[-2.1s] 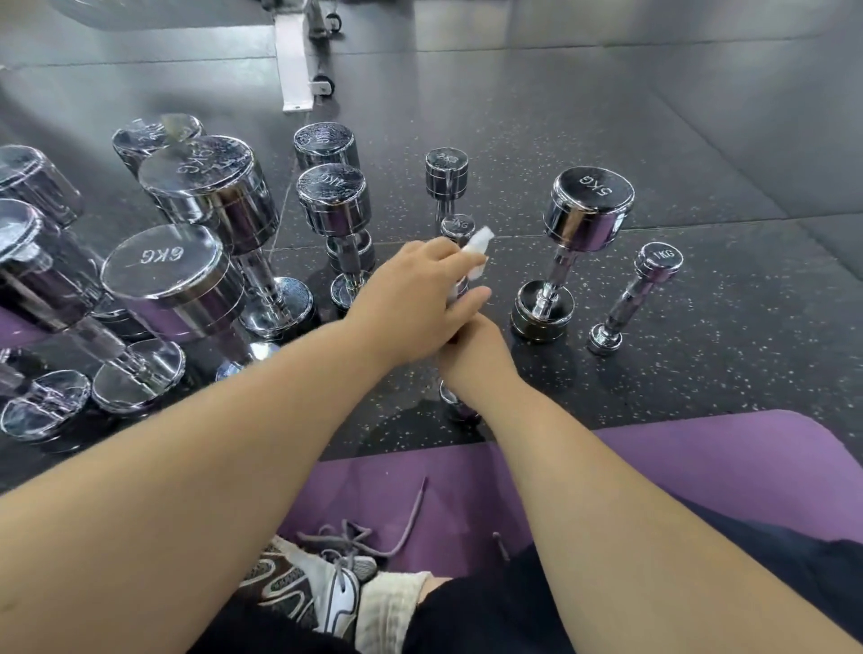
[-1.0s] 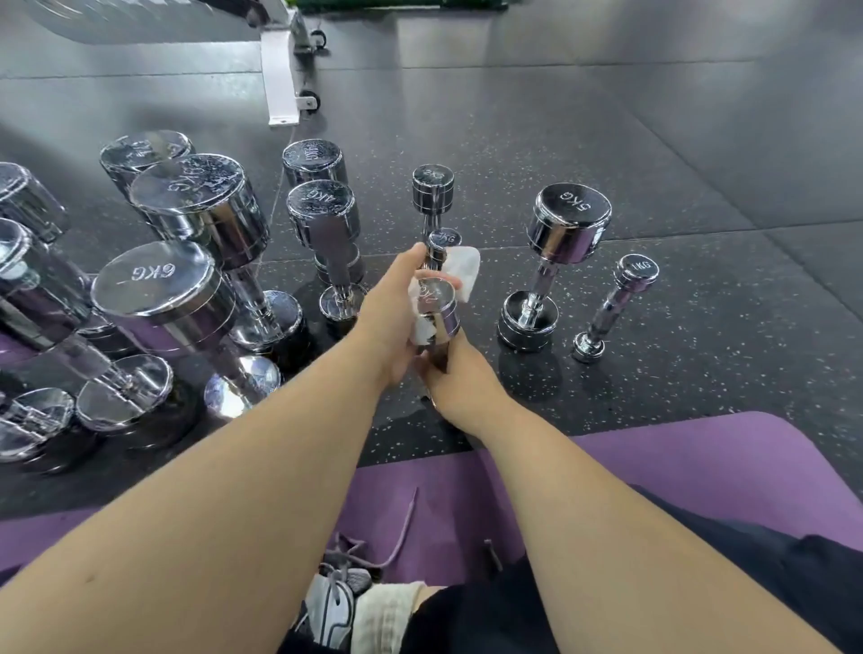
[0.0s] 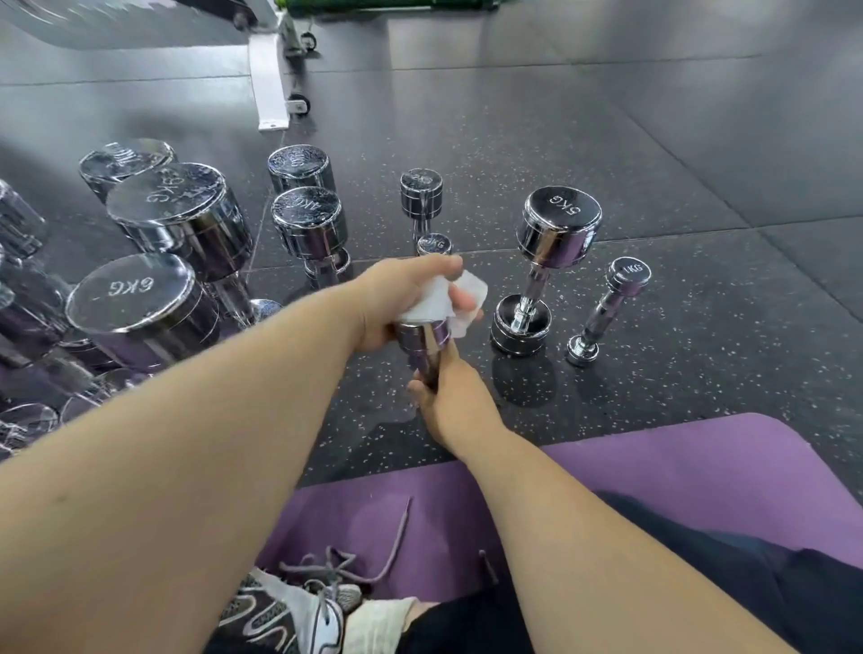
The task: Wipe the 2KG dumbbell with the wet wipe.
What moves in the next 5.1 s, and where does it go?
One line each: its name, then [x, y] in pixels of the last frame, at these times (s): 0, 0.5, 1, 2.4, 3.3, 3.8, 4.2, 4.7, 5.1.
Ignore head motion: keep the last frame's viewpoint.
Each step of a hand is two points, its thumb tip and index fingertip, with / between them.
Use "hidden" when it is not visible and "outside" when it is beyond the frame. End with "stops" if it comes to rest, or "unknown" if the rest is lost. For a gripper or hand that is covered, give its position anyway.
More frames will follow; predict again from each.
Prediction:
white wet wipe: [445, 299] [492, 303] [579, 273] [421, 301] [444, 319] [456, 329] [452, 324] [423, 294] [456, 318]
chrome 2KG dumbbell: [429, 361] [495, 349] [557, 323] stops
small chrome 1KG dumbbell: [434, 251] [434, 251] [434, 251] [424, 308] [419, 367] [423, 369] [421, 364] [420, 358] [426, 374]
left hand: [462, 272]/[466, 312] [536, 305]/[504, 269] [579, 250]/[586, 280] [413, 250]/[422, 271] [449, 296]/[426, 335] [461, 289]/[452, 315] [430, 321]/[468, 269] [390, 295]/[391, 309] [440, 321]/[457, 302]
right hand: [415, 380]/[425, 346] [481, 370]/[472, 355] [527, 339]/[530, 330] [430, 315]/[409, 282] [419, 367]/[410, 355] [416, 363]/[411, 351] unknown

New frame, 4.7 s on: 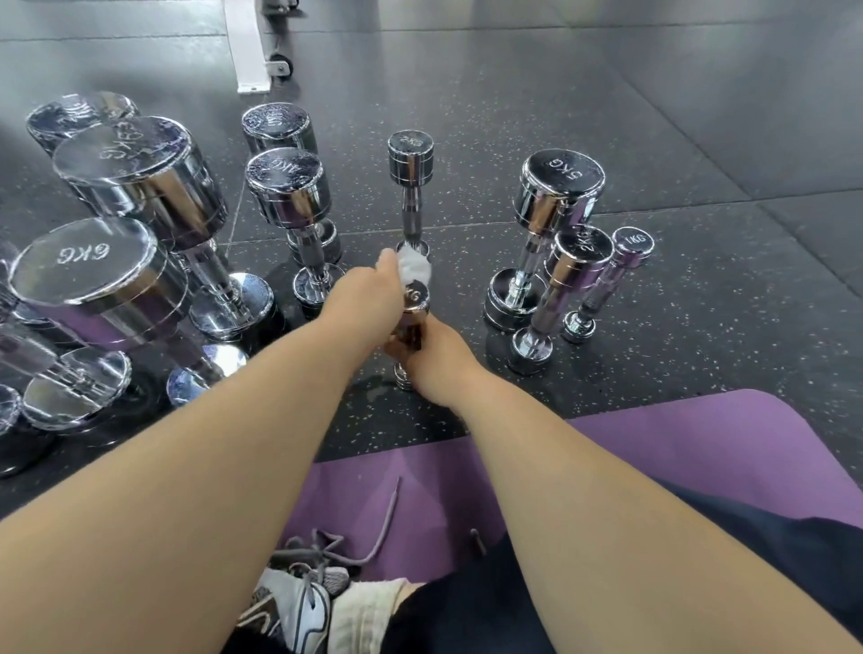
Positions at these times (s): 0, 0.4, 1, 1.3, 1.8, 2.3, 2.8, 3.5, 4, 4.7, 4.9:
white wet wipe: [413, 267] [448, 291] [409, 293] [412, 280] [397, 302] [445, 313] [430, 305] [413, 356] [381, 332] [358, 311] [351, 305]
small chrome 1KG dumbbell: [410, 334] [417, 352] [400, 338] [409, 339] [406, 327] [443, 313] [424, 318] [419, 322] [412, 307] [417, 296] [432, 299]
left hand: [378, 267]/[379, 283] [431, 295]/[450, 274] [392, 276]/[396, 301] [395, 274]/[423, 281] [406, 318]/[424, 283] [447, 329]/[444, 317] [452, 311]/[436, 320] [422, 350]/[423, 335] [413, 360]/[395, 345] [413, 343]/[388, 325] [391, 318]/[395, 300]
right hand: [387, 339]/[389, 323] [407, 332]/[409, 316] [381, 345]/[383, 333] [397, 337]/[398, 314] [394, 343]/[404, 322] [468, 302]/[451, 300] [424, 262]/[456, 280] [438, 261]/[447, 292] [438, 243]/[454, 279] [458, 235]/[474, 268] [490, 250]/[494, 281]

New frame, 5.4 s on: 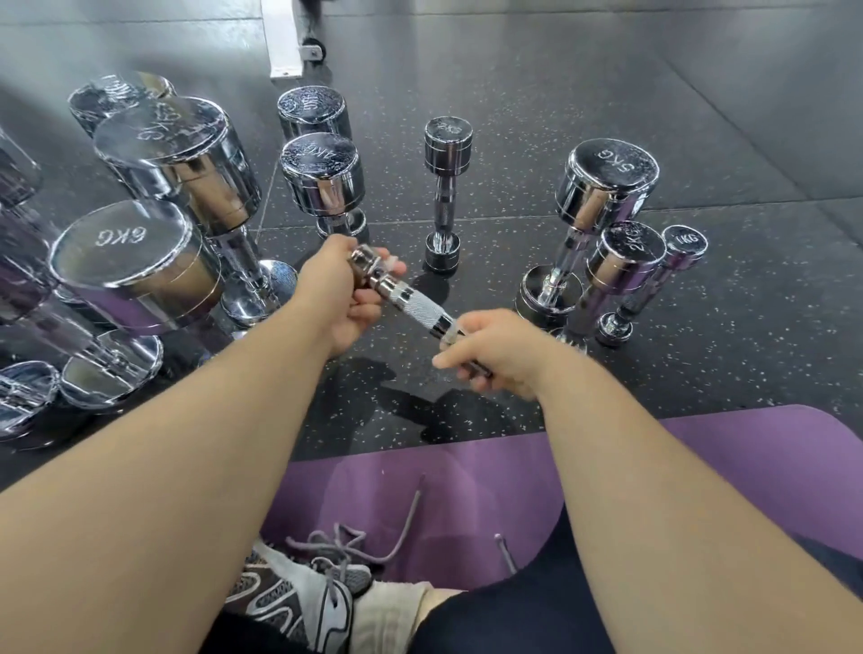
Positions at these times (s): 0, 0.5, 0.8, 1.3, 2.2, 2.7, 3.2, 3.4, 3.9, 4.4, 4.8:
white wet wipe: [388, 264] [390, 230] [360, 191] [318, 136] [461, 173] [432, 158] [397, 250] [349, 183] [407, 142] [342, 94] [370, 159]
small chrome 1KG dumbbell: [419, 309] [427, 303] [430, 281] [398, 272] [429, 261] [428, 260] [407, 304] [392, 303] [392, 261] [387, 238] [403, 266]
left hand: [358, 248]/[382, 260] [380, 222]/[410, 223] [320, 223]/[336, 193] [318, 169]/[340, 141] [466, 122]/[426, 97] [403, 64]/[392, 154] [415, 209]/[430, 262] [388, 141]/[451, 194] [362, 25]/[374, 100] outside/[346, 38] [299, 71]/[381, 134]
right hand: [437, 366]/[447, 348] [438, 365]/[457, 355] [458, 343]/[496, 351] [398, 350]/[426, 348] [398, 343]/[421, 337] [415, 333]/[441, 333] [434, 343]/[453, 334] [403, 369]/[426, 358] [368, 331]/[388, 347] [351, 354]/[387, 365] [392, 337]/[420, 354]

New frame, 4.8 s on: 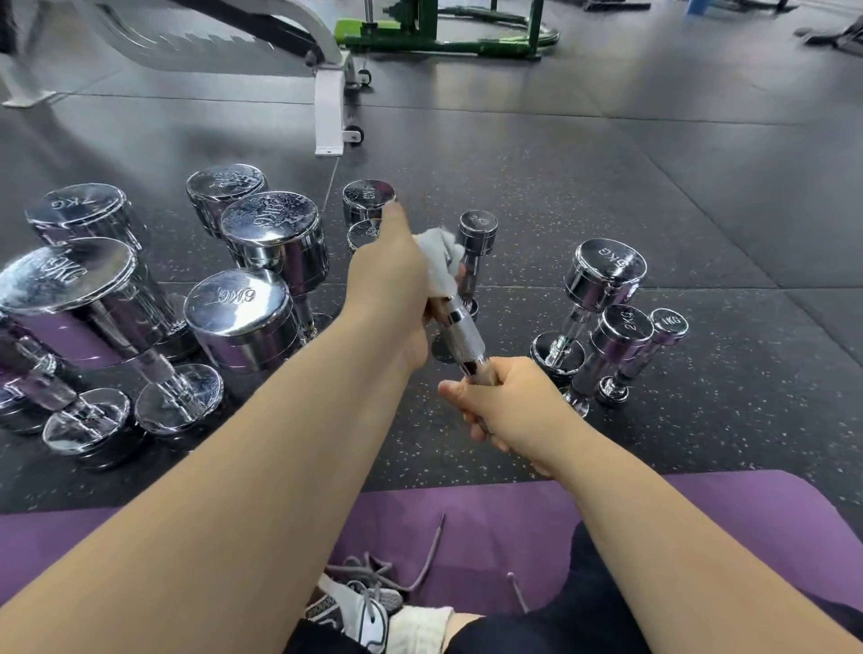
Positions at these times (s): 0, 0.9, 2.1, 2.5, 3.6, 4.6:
white wet wipe: [438, 256] [436, 283] [615, 308] [533, 369] [464, 287] hidden
small chrome 1KG dumbbell: [461, 336] [463, 337] [735, 388] [656, 389] stops
chrome 2KG dumbbell: [471, 266] [471, 266] [471, 266] [471, 266] [471, 265] [459, 406]
left hand: [395, 197]/[449, 241] [453, 227]/[440, 293] [633, 294]/[649, 328] [533, 366]/[549, 377] [456, 267]/[464, 259] [440, 317]/[445, 335]
right hand: [438, 387]/[461, 402] [466, 385]/[503, 401] [685, 408]/[696, 404] [622, 395]/[634, 405] [468, 216]/[467, 244] [447, 409]/[451, 361]

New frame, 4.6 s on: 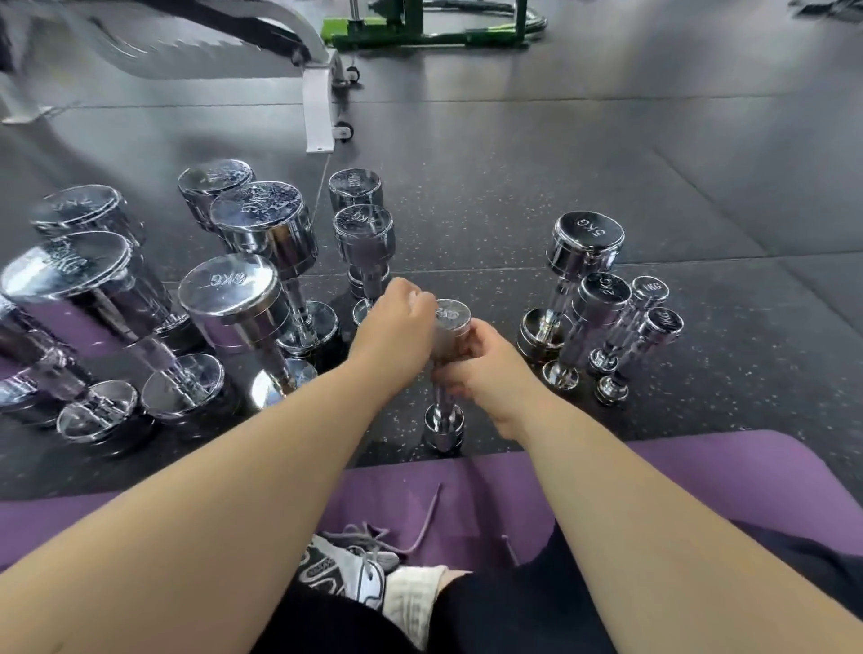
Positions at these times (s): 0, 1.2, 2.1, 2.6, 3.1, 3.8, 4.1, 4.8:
white wet wipe: hidden [456, 294] [427, 302] [461, 304] [475, 309] [487, 314] [485, 337] [479, 354]
chrome 2KG dumbbell: [446, 376] [448, 361] [453, 351] [452, 352] [451, 345] stops
left hand: [422, 290]/[428, 308] [456, 291]/[463, 277] [426, 301]/[444, 287] [429, 311]/[436, 258] [434, 308]/[465, 291] [460, 311]/[471, 299] [457, 342]/[475, 312] [442, 356]/[463, 295]
right hand: [435, 380]/[437, 335] [433, 350]/[431, 327] [449, 358]/[448, 315] [491, 277]/[487, 271] [464, 292]/[477, 292] [468, 305]/[455, 304] [473, 335]/[463, 305] [483, 339]/[477, 298]

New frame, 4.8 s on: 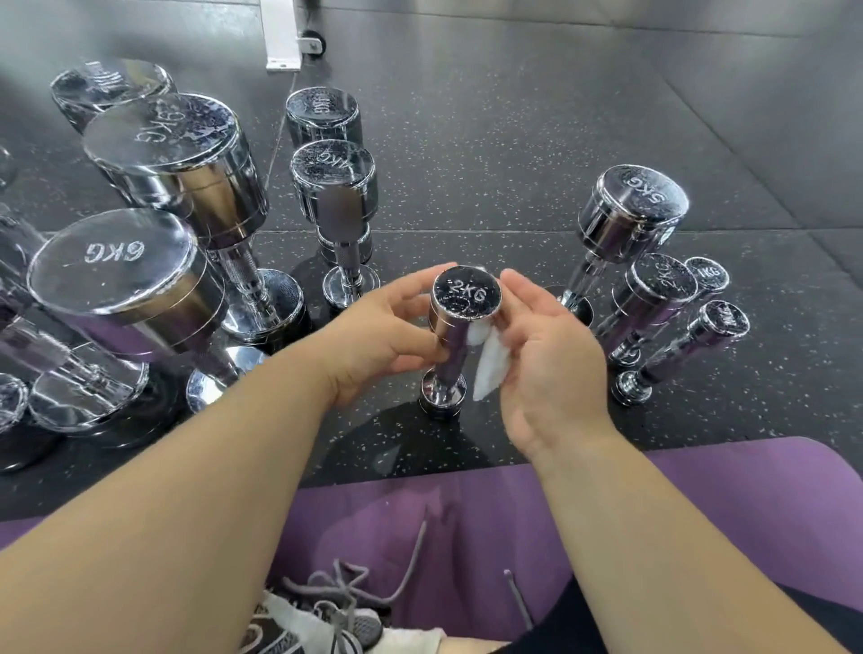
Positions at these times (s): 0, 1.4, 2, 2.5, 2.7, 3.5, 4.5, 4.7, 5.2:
white wet wipe: [489, 359] [510, 334] [521, 363] [521, 331] [512, 344] [497, 289] [486, 338] [500, 296] [496, 295]
chrome 2KG dumbbell: [454, 344] [471, 348] [486, 352] [484, 347] [488, 348] [487, 340] [484, 354] stops
left hand: [440, 359]/[470, 277] [489, 292]/[493, 241] [533, 305]/[523, 242] [495, 350]/[481, 318] [515, 365]/[481, 317] [456, 285]/[477, 270] [484, 375]/[508, 325] [529, 331]/[528, 307] [504, 346]/[516, 284]
right hand: [496, 339]/[491, 282] [507, 303]/[510, 267] [531, 326]/[535, 307] [526, 299]/[534, 290] [511, 343]/[508, 331] [525, 283]/[534, 279] [508, 335]/[484, 290] [527, 317]/[508, 260] [522, 320]/[503, 264]

